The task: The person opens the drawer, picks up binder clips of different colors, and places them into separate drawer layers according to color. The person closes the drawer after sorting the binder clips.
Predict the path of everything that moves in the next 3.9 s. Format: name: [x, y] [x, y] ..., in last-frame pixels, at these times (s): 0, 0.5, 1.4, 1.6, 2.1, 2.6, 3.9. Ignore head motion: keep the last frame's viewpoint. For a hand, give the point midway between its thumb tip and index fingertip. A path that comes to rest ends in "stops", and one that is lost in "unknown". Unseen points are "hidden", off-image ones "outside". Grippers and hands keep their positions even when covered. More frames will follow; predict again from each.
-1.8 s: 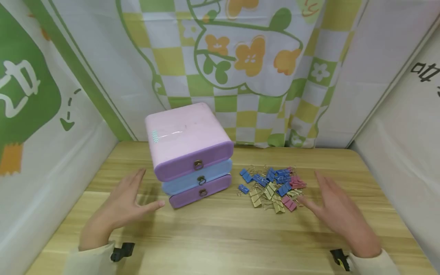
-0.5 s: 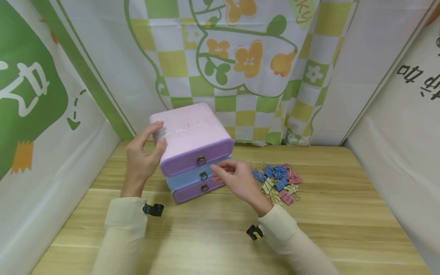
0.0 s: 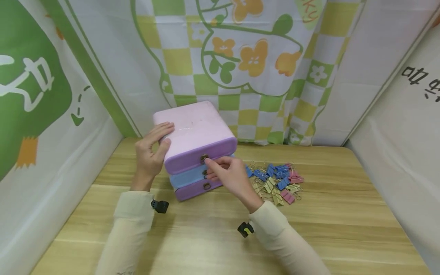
purple drawer with ring pull: [202, 156] [203, 156] [206, 156] [205, 156] [206, 157] [209, 162] [214, 169]
right hand: [200, 163] [198, 163] [202, 164] [202, 164] [204, 164] [208, 170] [216, 185]

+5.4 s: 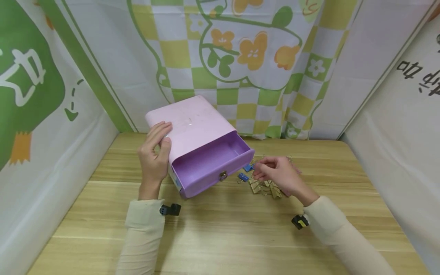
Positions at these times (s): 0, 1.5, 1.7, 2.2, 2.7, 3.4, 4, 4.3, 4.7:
blue binder clip: [248, 167] [246, 169] [246, 170] [247, 156] [248, 142] [247, 131] [216, 148] [202, 159] [192, 171]
right hand: [248, 167] [242, 162] [241, 161] [245, 156] [249, 140] [248, 124] [217, 138] [205, 149] [194, 159]

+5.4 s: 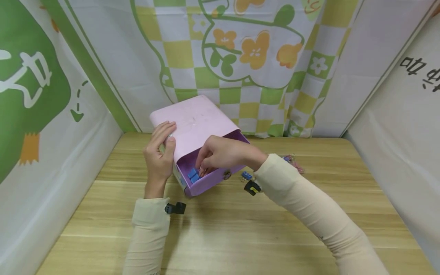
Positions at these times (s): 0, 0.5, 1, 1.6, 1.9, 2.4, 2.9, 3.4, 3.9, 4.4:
blue binder clip: [272, 163] [272, 163] [272, 163] [272, 163] [272, 163] [272, 163] [272, 163] [272, 163] [270, 166] [268, 172]
right hand: [194, 166] [201, 155] [229, 130] [253, 135] [257, 143] [260, 151] [259, 156] [260, 156] [263, 159] [264, 166]

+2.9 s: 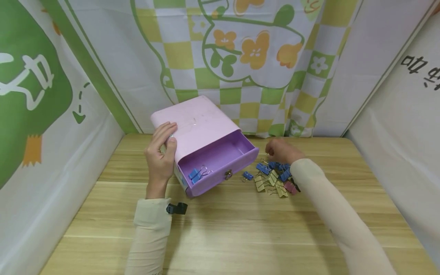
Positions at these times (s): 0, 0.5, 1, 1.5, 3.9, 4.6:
blue binder clip: [273, 165] [273, 165] [271, 166] [269, 172] [230, 144] [210, 164]
right hand: [260, 156] [261, 156] [264, 159] [265, 166] [231, 137] [209, 156]

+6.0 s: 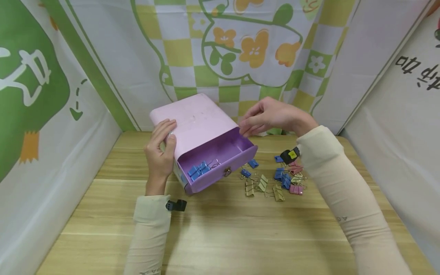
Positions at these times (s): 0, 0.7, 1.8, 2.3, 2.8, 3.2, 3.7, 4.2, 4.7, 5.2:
blue binder clip: [253, 163] [253, 163] [252, 163] [253, 164] [255, 156] [258, 139] [255, 126] [236, 138] [222, 155] [215, 160]
right hand: [235, 127] [255, 146] [244, 160] [251, 159] [255, 152] [260, 136] [257, 124] [239, 132] [222, 145] [216, 152]

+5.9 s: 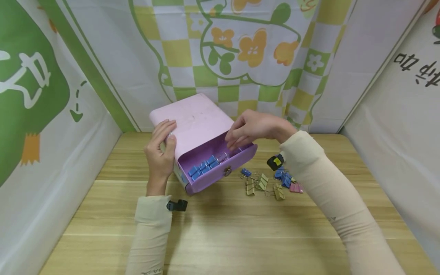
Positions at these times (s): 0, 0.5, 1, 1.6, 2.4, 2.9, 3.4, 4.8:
blue binder clip: [287, 180] [287, 180] [287, 180] [287, 180] [285, 185] [282, 186] [271, 179] [258, 128]
right hand: [222, 140] [253, 127] [268, 155] [273, 170] [276, 173] [275, 175] [269, 168] [259, 122]

